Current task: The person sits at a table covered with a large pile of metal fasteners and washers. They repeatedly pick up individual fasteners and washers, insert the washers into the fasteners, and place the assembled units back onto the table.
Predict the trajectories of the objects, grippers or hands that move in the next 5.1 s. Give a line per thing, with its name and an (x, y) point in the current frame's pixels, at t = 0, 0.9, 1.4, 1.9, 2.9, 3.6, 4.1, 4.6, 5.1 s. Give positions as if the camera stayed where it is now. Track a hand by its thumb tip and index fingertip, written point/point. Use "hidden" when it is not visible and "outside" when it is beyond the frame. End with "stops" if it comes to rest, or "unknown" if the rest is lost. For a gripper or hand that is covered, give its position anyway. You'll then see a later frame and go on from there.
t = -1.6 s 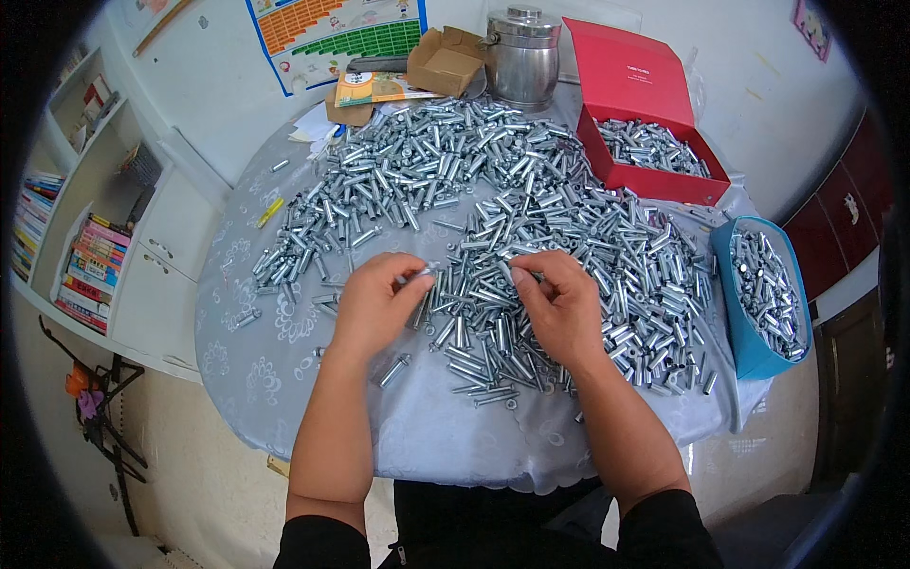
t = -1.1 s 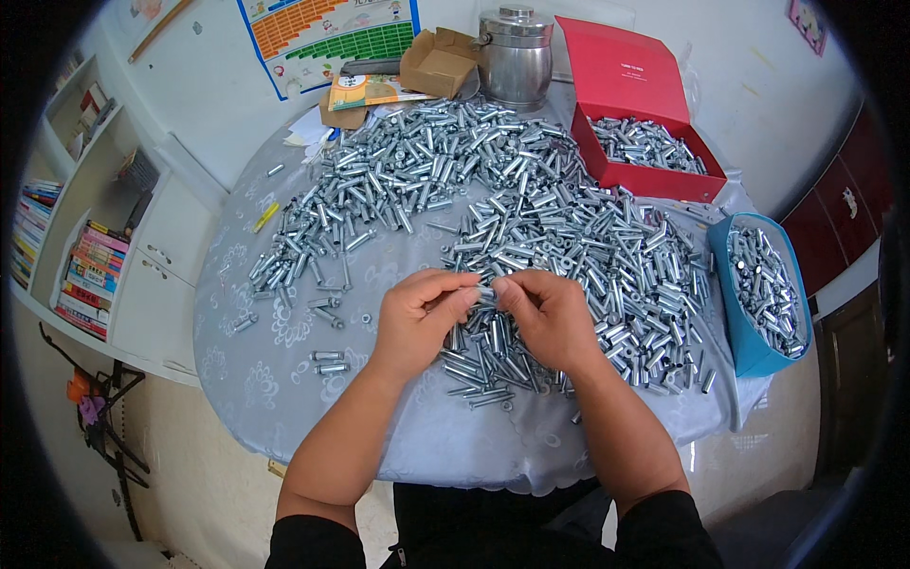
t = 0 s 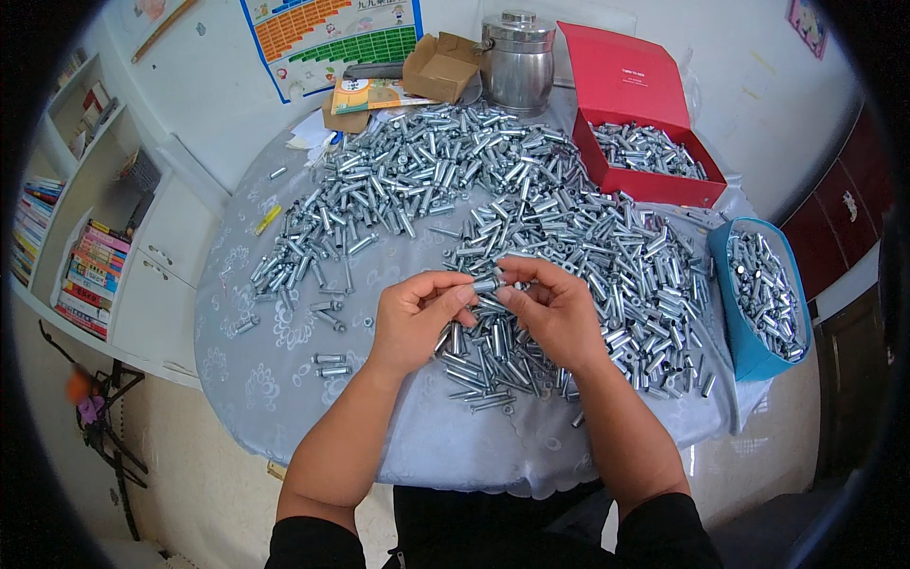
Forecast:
right hand: (503, 287)/(501, 276) (507, 284)/(502, 277) (504, 293)/(499, 280) (505, 294)/(498, 284) (505, 298)/(500, 294) (501, 307)/(499, 289) (503, 303)/(502, 277) (516, 290)/(518, 277) (531, 279)/(529, 265)

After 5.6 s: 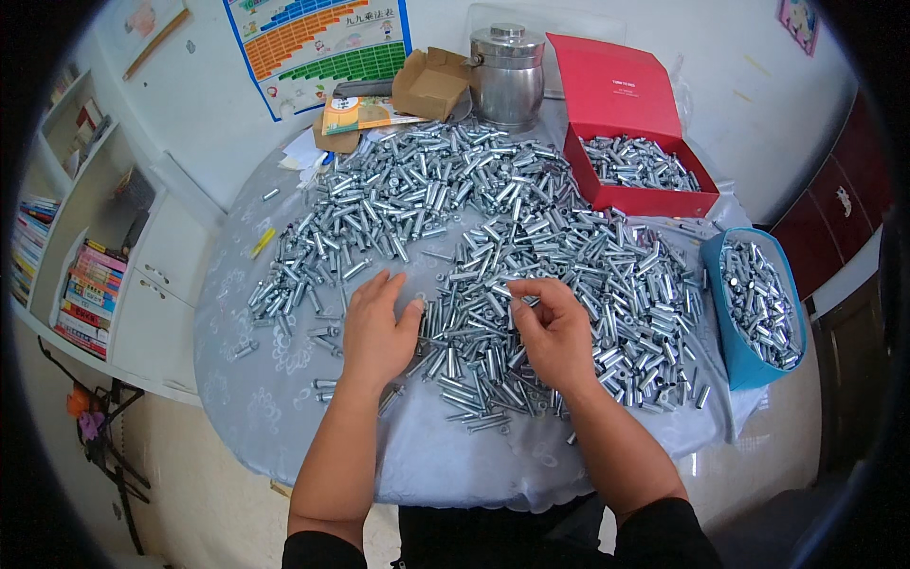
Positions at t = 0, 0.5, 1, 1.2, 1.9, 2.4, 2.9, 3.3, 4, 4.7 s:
silver expansion bolt: hidden hidden hidden hidden (458, 306) (477, 310) (480, 313) (482, 310) stops
left hand: (414, 304)/(399, 276) (407, 261)/(394, 231) (395, 314)/(411, 286) (384, 324)/(412, 297) (460, 314)/(467, 292) (469, 322)/(471, 307) (472, 322)/(473, 309) (468, 315)/(473, 299) stops
right hand: (517, 305)/(515, 290) (515, 309)/(511, 295) (514, 309)/(512, 294) (512, 309)/(510, 295) (491, 333)/(486, 305) (499, 321)/(498, 298) (496, 321)/(493, 307) (505, 310)/(501, 309) (503, 313)/(501, 299) (502, 313)/(500, 299)

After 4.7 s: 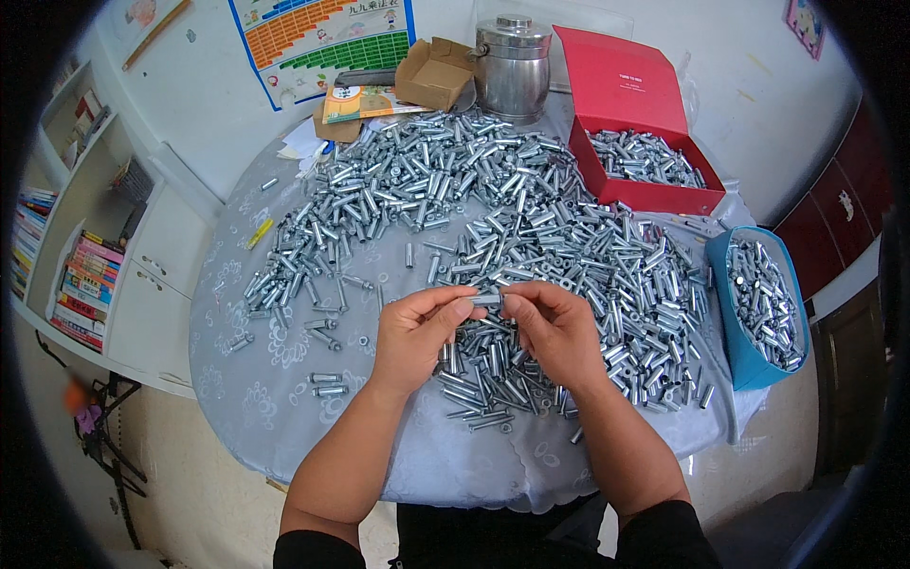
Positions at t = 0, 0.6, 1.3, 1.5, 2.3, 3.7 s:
left hand: (466, 305)/(474, 291) (464, 303)/(472, 289) (463, 302)/(472, 289) (454, 296)/(463, 291) (459, 301)/(467, 286) (442, 354)/(422, 341)
right hand: (504, 307)/(502, 293) (511, 298)/(505, 286) (506, 309)/(503, 292) (510, 311)/(509, 289) (510, 311)/(506, 291) (541, 285)/(542, 270)

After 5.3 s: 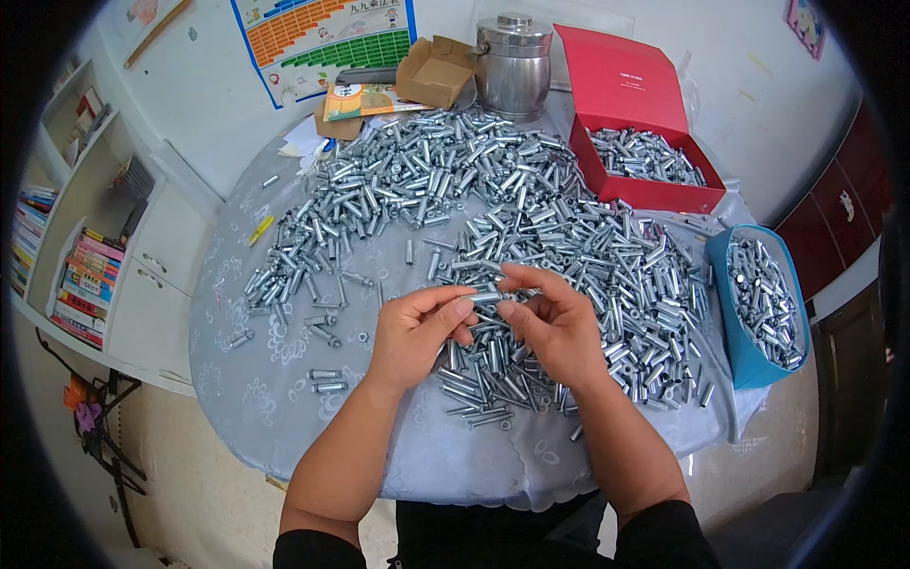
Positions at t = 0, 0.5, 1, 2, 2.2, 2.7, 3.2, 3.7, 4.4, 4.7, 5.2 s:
silver expansion bolt: (358, 277) (358, 277) (358, 277) (358, 277) (358, 277) (358, 277) (358, 277) (358, 277) (384, 288) (395, 292) (413, 299)
left hand: (464, 304)/(473, 294) (464, 304)/(473, 292) (462, 302)/(474, 292) (447, 286)/(458, 311) (451, 287)/(464, 312) (453, 289)/(463, 311) (456, 295)/(464, 297) (466, 305)/(469, 292) (384, 279)/(386, 264) (375, 284)/(367, 263) (408, 305)/(408, 281)
right hand: (507, 299)/(503, 285) (506, 302)/(503, 291) (506, 300)/(501, 290) (506, 309)/(500, 286) (503, 315)/(495, 298) (503, 311)/(503, 281) (504, 308)/(504, 282) (505, 312)/(500, 289) (532, 289)/(533, 269) (529, 292)/(527, 272) (526, 293)/(524, 276)

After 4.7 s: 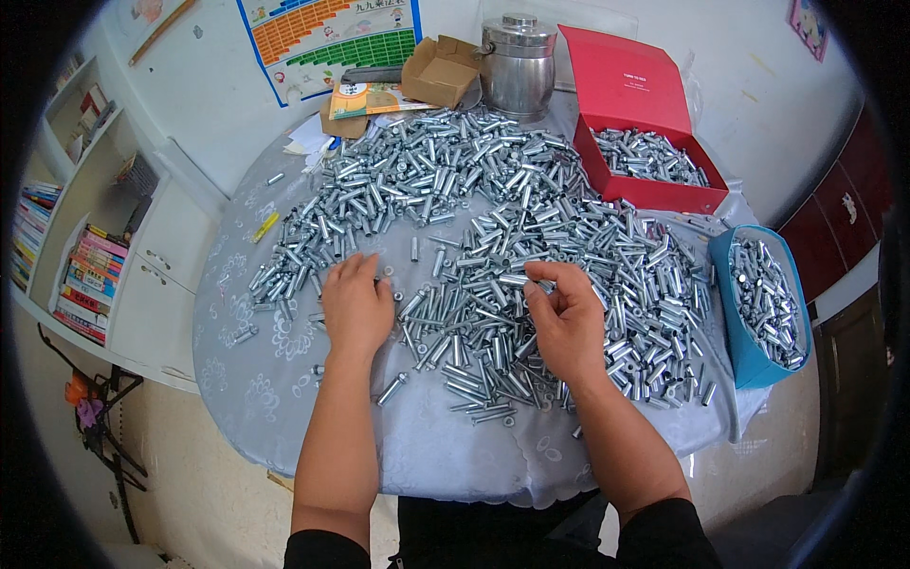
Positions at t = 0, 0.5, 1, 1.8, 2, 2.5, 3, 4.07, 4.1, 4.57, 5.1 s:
silver expansion bolt: (401, 289) (418, 295) (437, 278) (481, 300) (488, 294) stops
left hand: (380, 281)/(372, 260) (413, 302)/(413, 278) (409, 265)/(434, 260) (477, 311)/(478, 294) (470, 305)/(473, 286) (468, 302)/(473, 288) (473, 307)/(479, 290) (466, 295)/(475, 290) stops
right hand: (533, 290)/(531, 270) (530, 291)/(529, 273) (527, 291)/(527, 274) (507, 302)/(506, 299) (513, 296)/(509, 298) (513, 291)/(505, 310) (514, 292)/(508, 315) (512, 296)/(504, 288) (512, 296)/(505, 288) (505, 301)/(505, 282) (509, 295)/(505, 285)

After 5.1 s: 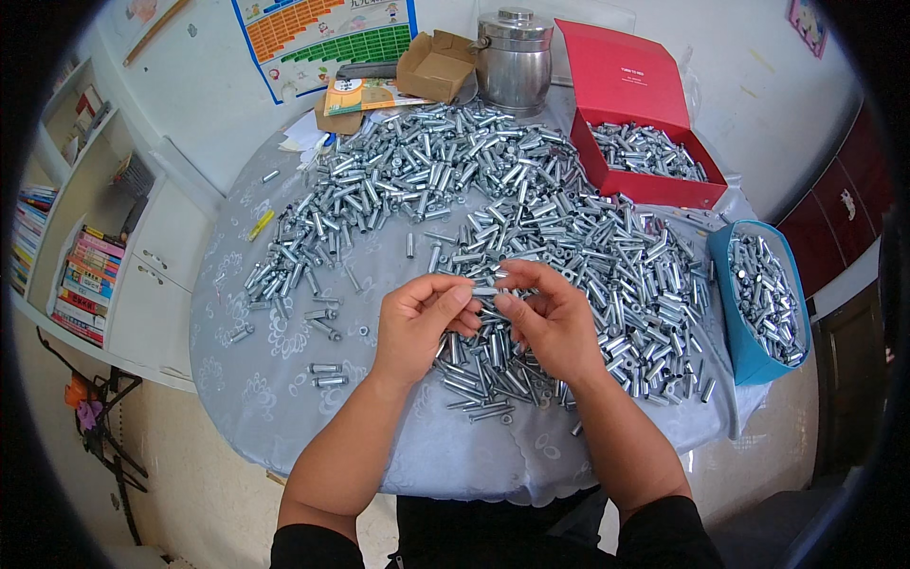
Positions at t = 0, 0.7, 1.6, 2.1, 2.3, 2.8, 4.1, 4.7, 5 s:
silver expansion bolt: hidden hidden hidden hidden hidden hidden (430, 272) (468, 282) (481, 294)
left hand: (460, 289)/(469, 283) (459, 288)/(470, 282) (449, 275)/(457, 301) (450, 278)/(457, 293) (457, 284)/(465, 283) (457, 288)/(464, 282) (423, 287)/(421, 276) (455, 296)/(455, 280) (472, 308)/(474, 288)
right hand: (506, 291)/(502, 281) (506, 295)/(504, 284) (514, 299)/(513, 270) (513, 292)/(516, 269) (504, 305)/(504, 276) (509, 300)/(511, 282) (525, 287)/(525, 272) (515, 286)/(514, 282) (510, 289)/(508, 299)

